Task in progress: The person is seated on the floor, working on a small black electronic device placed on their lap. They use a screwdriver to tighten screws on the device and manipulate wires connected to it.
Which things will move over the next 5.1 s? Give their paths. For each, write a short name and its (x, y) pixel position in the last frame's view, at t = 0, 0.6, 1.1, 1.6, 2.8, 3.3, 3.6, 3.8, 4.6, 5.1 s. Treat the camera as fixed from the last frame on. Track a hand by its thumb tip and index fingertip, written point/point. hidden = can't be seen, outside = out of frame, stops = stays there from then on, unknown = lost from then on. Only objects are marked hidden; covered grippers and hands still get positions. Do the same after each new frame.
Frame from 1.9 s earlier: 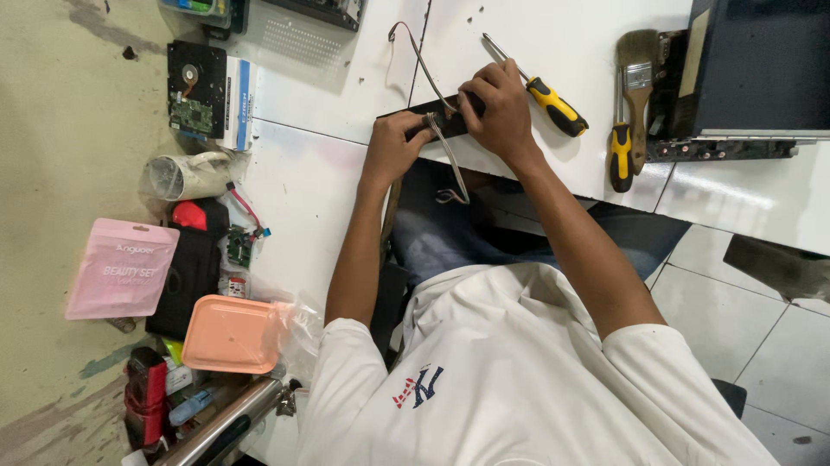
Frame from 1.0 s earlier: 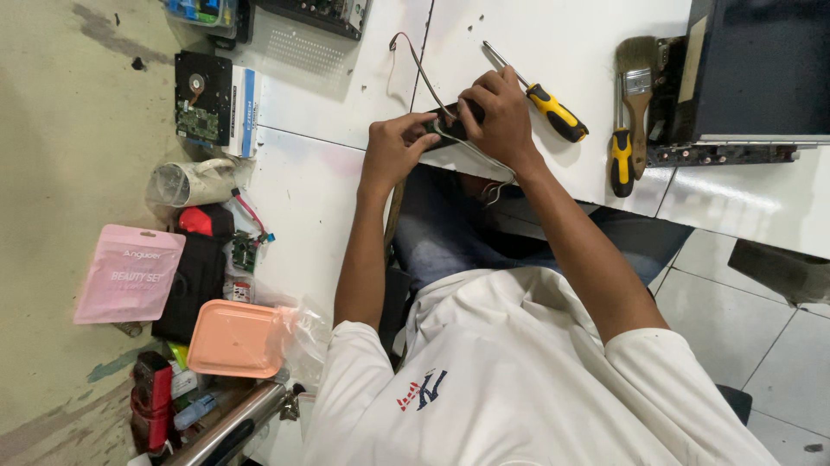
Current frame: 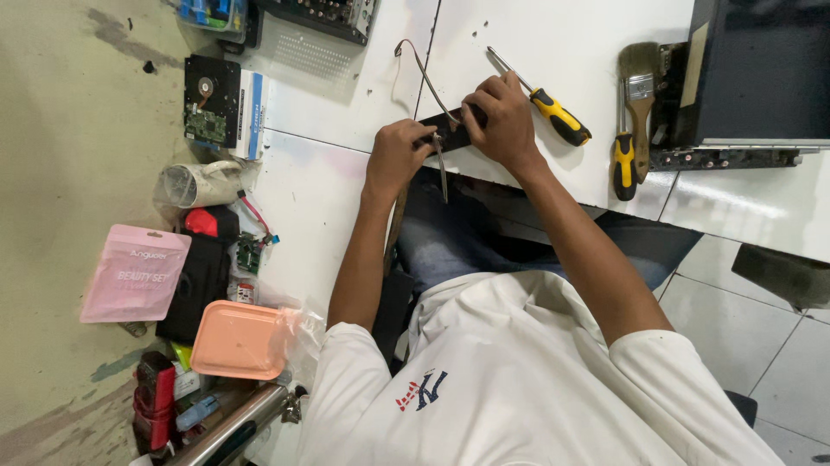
small green circuit board with cable: (434, 137) (441, 134) (445, 131) (444, 129) (438, 128) (441, 132) (440, 131) (441, 132) (446, 125) (449, 120)
left hand: (434, 148)/(437, 129) (439, 142)/(437, 115) (443, 147)/(442, 123) (443, 145)/(442, 132) (445, 145)/(446, 133) (444, 141)/(450, 135) (444, 144)/(444, 126) (443, 144)/(444, 127) (448, 137)/(448, 125) (450, 134)/(450, 122)
right hand: (462, 103)/(466, 105) (463, 103)/(465, 105) (463, 103)/(466, 105) (462, 104)/(466, 106) (463, 105)/(467, 106) (463, 106)/(467, 107) (462, 106)/(467, 106) (462, 106)/(466, 107) (487, 37)/(482, 28) (487, 37)/(481, 38)

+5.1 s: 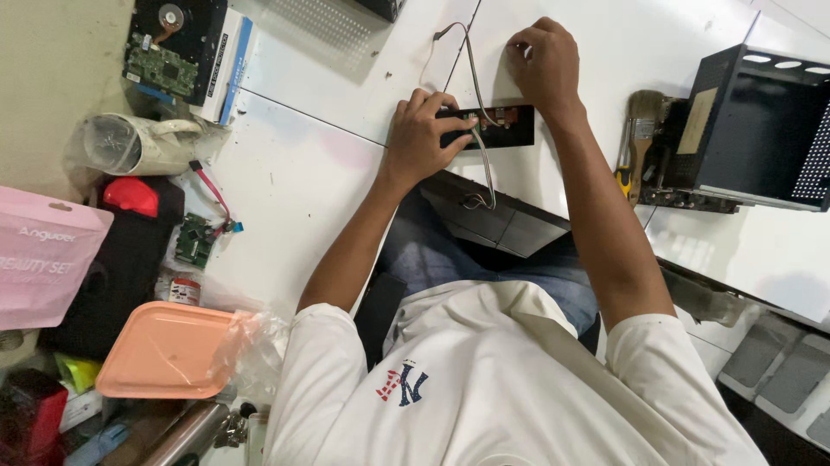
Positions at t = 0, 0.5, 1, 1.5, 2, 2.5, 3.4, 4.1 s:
yellow and black screwdriver: (564, 121) (564, 121) (564, 121) (564, 121) (564, 121) (564, 121) (562, 121) (571, 144)
right hand: (516, 46)/(509, 45) (486, 130)/(480, 131) (483, 139)/(479, 132) (488, 134)/(484, 127) (483, 134)/(479, 127) (480, 138)/(478, 134) (580, 126)/(601, 99) (585, 155)/(608, 146)

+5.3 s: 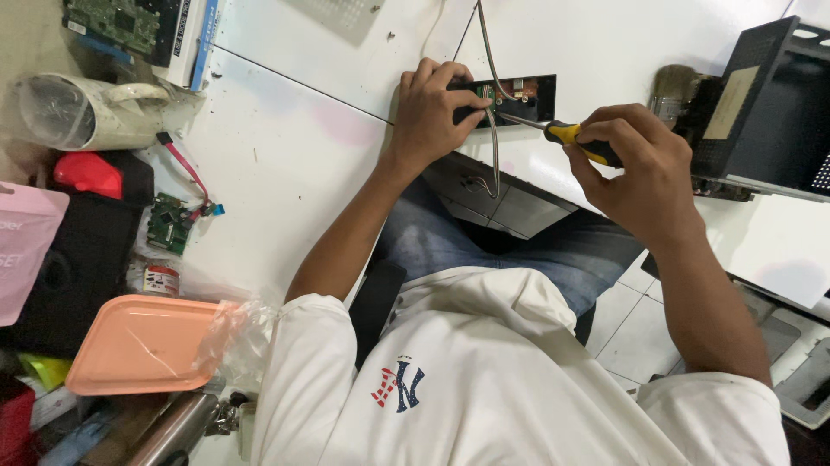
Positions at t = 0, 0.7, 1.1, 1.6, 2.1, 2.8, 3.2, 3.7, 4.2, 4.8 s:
yellow and black screwdriver: (562, 132) (556, 118) (551, 102) (546, 95) (534, 87) (547, 90) (537, 95) (534, 89) (539, 100) (534, 100)
right hand: (568, 142)/(582, 133) (560, 116)/(569, 113) (569, 126)/(562, 75) (566, 117)/(557, 64) (529, 76)/(549, 51) (566, 109)/(560, 63) (544, 75)/(563, 54) (534, 68)/(545, 36) (571, 118)/(535, 86) (535, 65)/(566, 69)

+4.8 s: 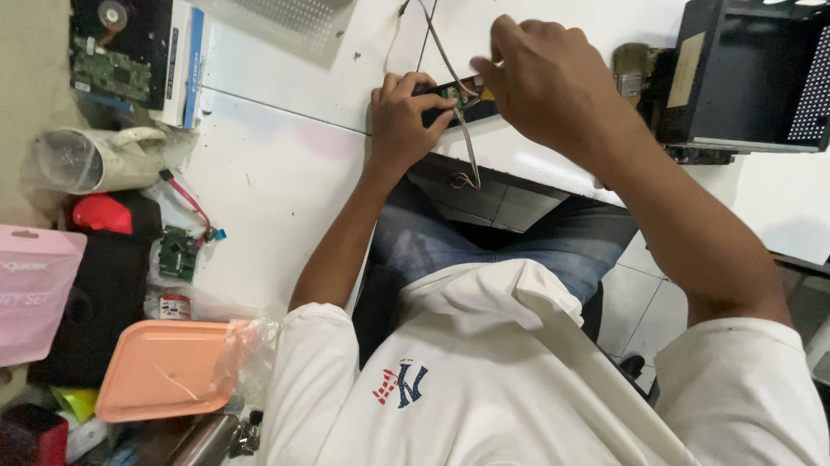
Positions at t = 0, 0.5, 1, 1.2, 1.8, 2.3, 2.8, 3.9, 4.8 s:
yellow and black screwdriver: (485, 92) (486, 83) (491, 82) (498, 93) (502, 79) (501, 108) (513, 83) (574, 58) hidden
left hand: (453, 112)/(453, 104) (453, 112)/(452, 105) (453, 110)/(452, 104) (453, 112)/(452, 103) (452, 110)/(453, 104) (453, 112)/(452, 103) (452, 111)/(450, 106) (453, 111)/(451, 105) (445, 95)/(441, 94)
right hand: (475, 60)/(506, 59) (473, 79)/(474, 63) (502, 31)/(510, 29) (512, 107)/(489, 84) (491, 54)/(526, 31) (509, 128)/(489, 106) (522, 85)/(529, 57) (609, 41)/(628, 53) outside

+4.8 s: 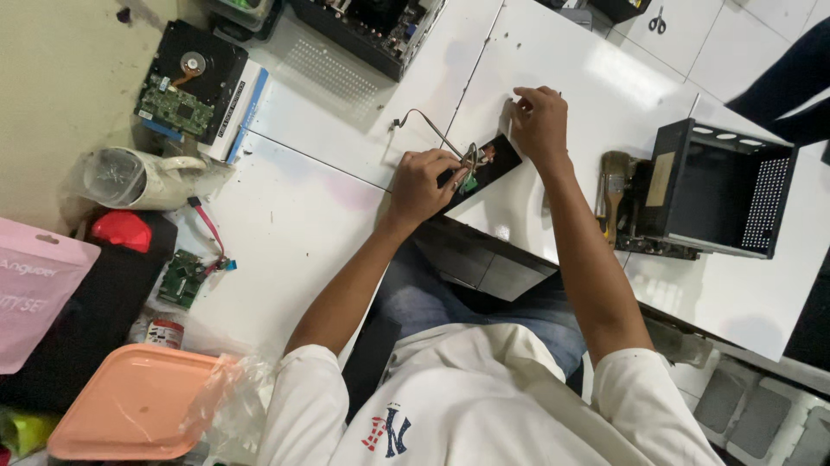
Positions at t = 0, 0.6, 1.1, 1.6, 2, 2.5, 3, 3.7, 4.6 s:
black plastic panel with wires: (477, 170) (478, 169) (474, 170) (479, 170) (483, 164) (483, 163) (477, 167) (460, 183) (484, 170)
right hand: (511, 103)/(510, 90) (515, 108)/(512, 103) (502, 148)/(499, 140) (481, 186)/(477, 179) (472, 183)/(465, 178) (474, 184)/(465, 182) (475, 185)/(466, 180) (471, 187)/(473, 165) (566, 188)/(579, 161)

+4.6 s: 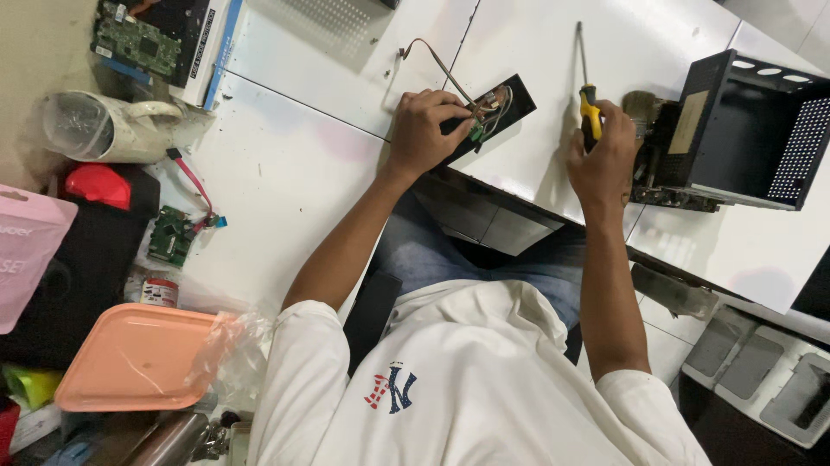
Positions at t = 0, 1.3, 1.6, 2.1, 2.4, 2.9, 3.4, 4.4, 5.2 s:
yellow and black screwdriver: (587, 98) (536, 145) (532, 147) (497, 149) (522, 121) (557, 124) (574, 122) (562, 125) (557, 128)
left hand: (471, 121)/(471, 116) (471, 125)/(469, 121) (471, 125)/(469, 121) (473, 125)/(469, 120) (469, 122)/(468, 122) (471, 126)/(472, 110) (493, 141)/(490, 125) (486, 140)/(465, 143) (493, 152)/(477, 141)
right hand: (580, 135)/(598, 103) (554, 155)/(572, 144) (549, 155)/(566, 145) (483, 148)/(498, 143) (519, 117)/(535, 111) (575, 108)/(597, 104) (612, 93)/(628, 101) (592, 102)/(608, 105) (579, 117)/(596, 105)

